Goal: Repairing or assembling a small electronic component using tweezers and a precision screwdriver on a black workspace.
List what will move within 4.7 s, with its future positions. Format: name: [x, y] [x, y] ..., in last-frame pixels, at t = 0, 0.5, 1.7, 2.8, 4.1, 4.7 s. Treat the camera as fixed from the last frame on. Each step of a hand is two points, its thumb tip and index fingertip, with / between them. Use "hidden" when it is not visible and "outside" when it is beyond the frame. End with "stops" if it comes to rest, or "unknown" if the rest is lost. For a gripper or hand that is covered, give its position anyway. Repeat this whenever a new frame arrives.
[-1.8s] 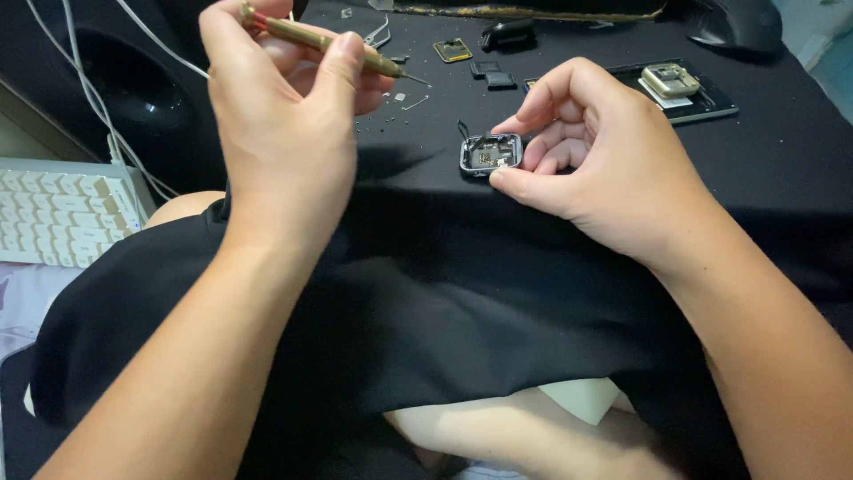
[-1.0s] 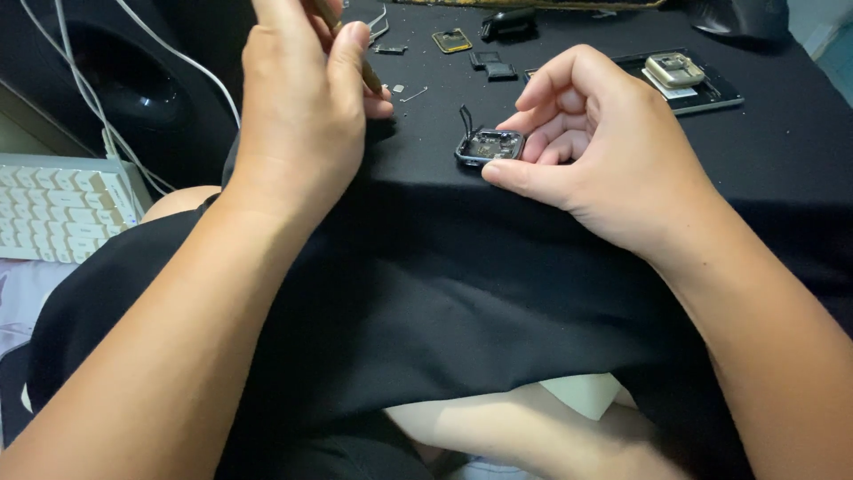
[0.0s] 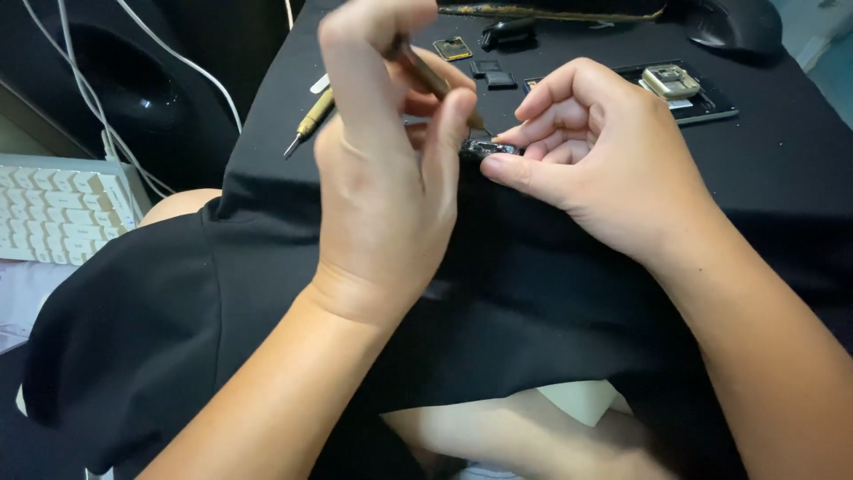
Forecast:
brass precision screwdriver with red band: [429, 77] [453, 98] [504, 106] [481, 104] [345, 37] [328, 36]
open smartwatch case: [489, 149] [485, 143] hidden [468, 143] [487, 152] [490, 157]
left hand: [453, 91]/[414, 31] [472, 110]/[452, 50] [508, 125]/[536, 62] [490, 142]/[513, 15] [379, 36]/outside [352, 35]/outside
right hand: [487, 169]/[526, 126] [489, 160]/[523, 123] [506, 155]/[523, 126] [497, 157]/[523, 125] [487, 176]/[521, 121] [487, 189]/[516, 124]

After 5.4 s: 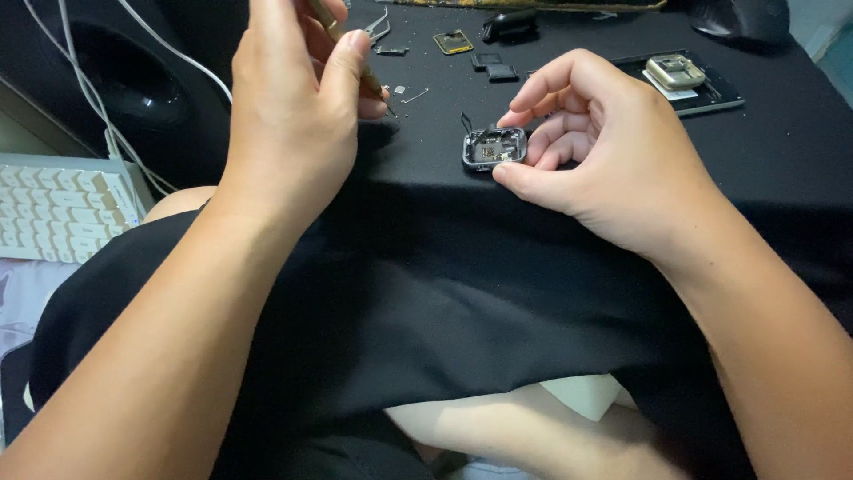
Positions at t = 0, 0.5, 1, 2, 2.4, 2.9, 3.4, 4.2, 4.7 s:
brass precision screwdriver with red band: [337, 36] [361, 54] outside [335, 10] [335, 26] stops
curved metal tweezers: [377, 27] [377, 27] [377, 27] [401, 85] [415, 117] [426, 124] stops
left hand: [355, 39]/[339, 23] [339, 0]/[339, 9] [333, 23]/[323, 31] unknown
right hand: [498, 173]/[517, 116] [504, 168]/[518, 115] stops

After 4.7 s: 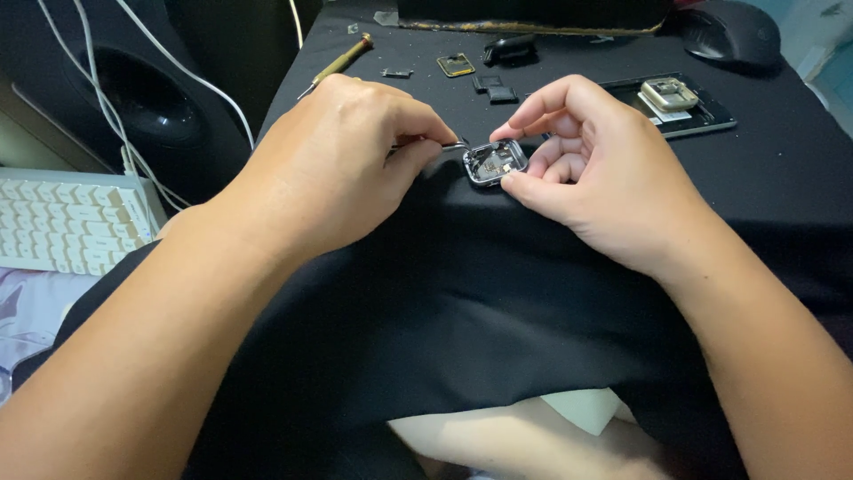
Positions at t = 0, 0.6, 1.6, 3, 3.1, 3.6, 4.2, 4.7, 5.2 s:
curved metal tweezers: [426, 145] [439, 146] [436, 145] [437, 144] [442, 143] [436, 152] [410, 111] [427, 278] [418, 27]
small oblong metal part: hidden hidden hidden hidden hidden hidden [423, 281] [433, 177] [441, 85]
left hand: [429, 144]/[446, 145] [426, 142]/[450, 147] [426, 134]/[447, 158] [426, 130]/[447, 156] [422, 128]/[443, 152] [425, 138]/[450, 167] [405, 130]/[404, 140] [415, 294]/[408, 300] [440, 74]/[427, 77]

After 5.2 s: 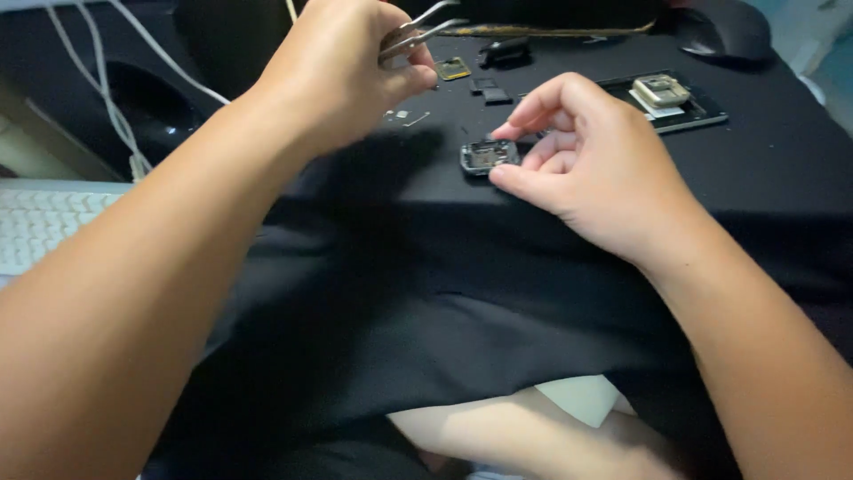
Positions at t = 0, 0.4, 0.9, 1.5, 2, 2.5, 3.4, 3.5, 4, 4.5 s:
curved metal tweezers: [411, 33] [412, 40] [445, 107] [444, 112] [440, 108] [447, 94] [445, 79] [452, 75] [471, 78] [423, 134]
open smartwatch case: [489, 157] [491, 161] [489, 161] [483, 164] [484, 162] [482, 161] [480, 164] [483, 163] [478, 166] [481, 176]
watch circuit board with flex cables: [488, 157] [488, 163] [491, 161] [487, 164] [487, 162] [481, 153] [491, 150] [492, 150] [495, 138] [490, 137]
left hand: [434, 77]/[421, 81] [437, 65]/[427, 72] [460, 136]/[449, 151] [452, 131]/[441, 164] [451, 125]/[448, 156] [451, 111]/[434, 152] [453, 105]/[442, 153] [462, 107]/[466, 159] [491, 95]/[484, 147] [438, 133]/[424, 159]
right hand: [495, 176]/[515, 132] [492, 181]/[516, 130] [489, 187]/[513, 125] [484, 192]/[512, 125] [486, 191]/[511, 126] [489, 187]/[510, 129] [506, 176]/[505, 132] [512, 175]/[503, 131] [484, 165]/[503, 143] [503, 155]/[505, 130]

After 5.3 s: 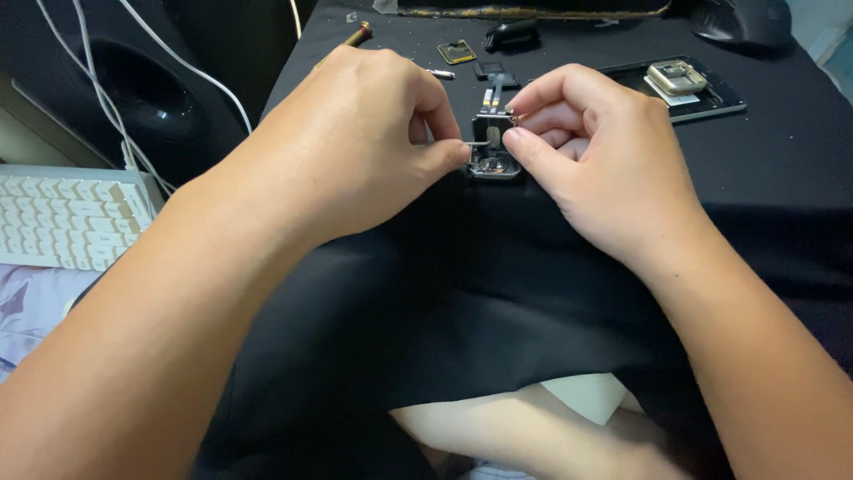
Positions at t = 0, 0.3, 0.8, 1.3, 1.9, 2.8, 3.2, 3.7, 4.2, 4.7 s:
curved metal tweezers: [469, 144] [470, 145] [470, 144] [439, 148] [463, 144] [447, 155] [443, 157] [442, 162] [469, 132] [479, 64]
watch circuit board with flex cables: [492, 131] [491, 130] [492, 130] [493, 128] [492, 130] [493, 130] [494, 128] [490, 130] [500, 113] [513, 97]
left hand: [465, 148]/[449, 158] [465, 148]/[448, 156] [468, 152]/[443, 160] [461, 154]/[440, 162] [458, 146]/[438, 164] [453, 159]/[441, 170] [451, 167]/[442, 162] [451, 171]/[442, 165] [486, 174]/[471, 159] [508, 112]/[496, 106]
right hand: [510, 139]/[508, 117] [511, 137]/[514, 125] [510, 137]/[516, 124] [509, 142]/[515, 130] [505, 144]/[514, 129] [507, 147]/[515, 135] [507, 146]/[515, 135] [506, 148]/[509, 135] [513, 123]/[520, 123] [519, 116]/[524, 109]

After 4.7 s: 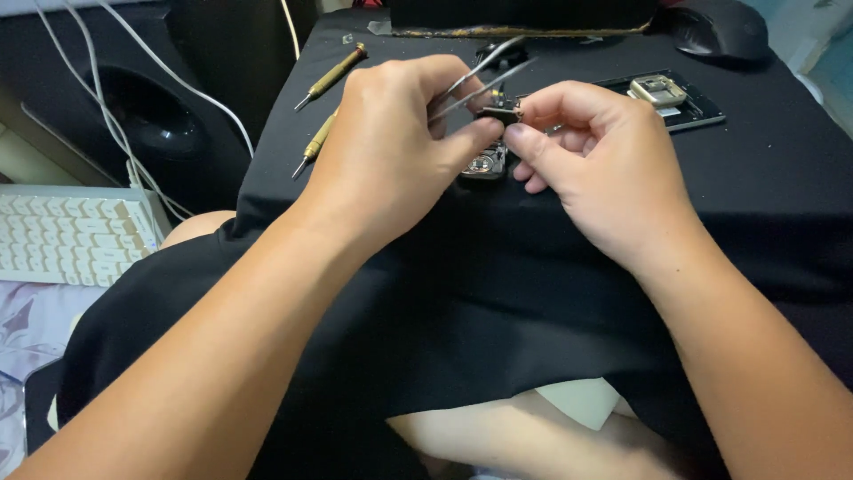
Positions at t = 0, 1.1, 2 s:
curved metal tweezers: [467, 85] [403, 22] [418, 77]
open smartwatch case: [484, 164] [480, 155] [476, 147]
watch circuit board with flex cables: [500, 115] [412, 58] [390, 40]
left hand: [496, 129]/[484, 124] [388, 54]/[414, 50] [413, 101]/[424, 91]
right hand: [507, 133]/[512, 126] [479, 178]/[490, 119] [480, 171]/[483, 130]

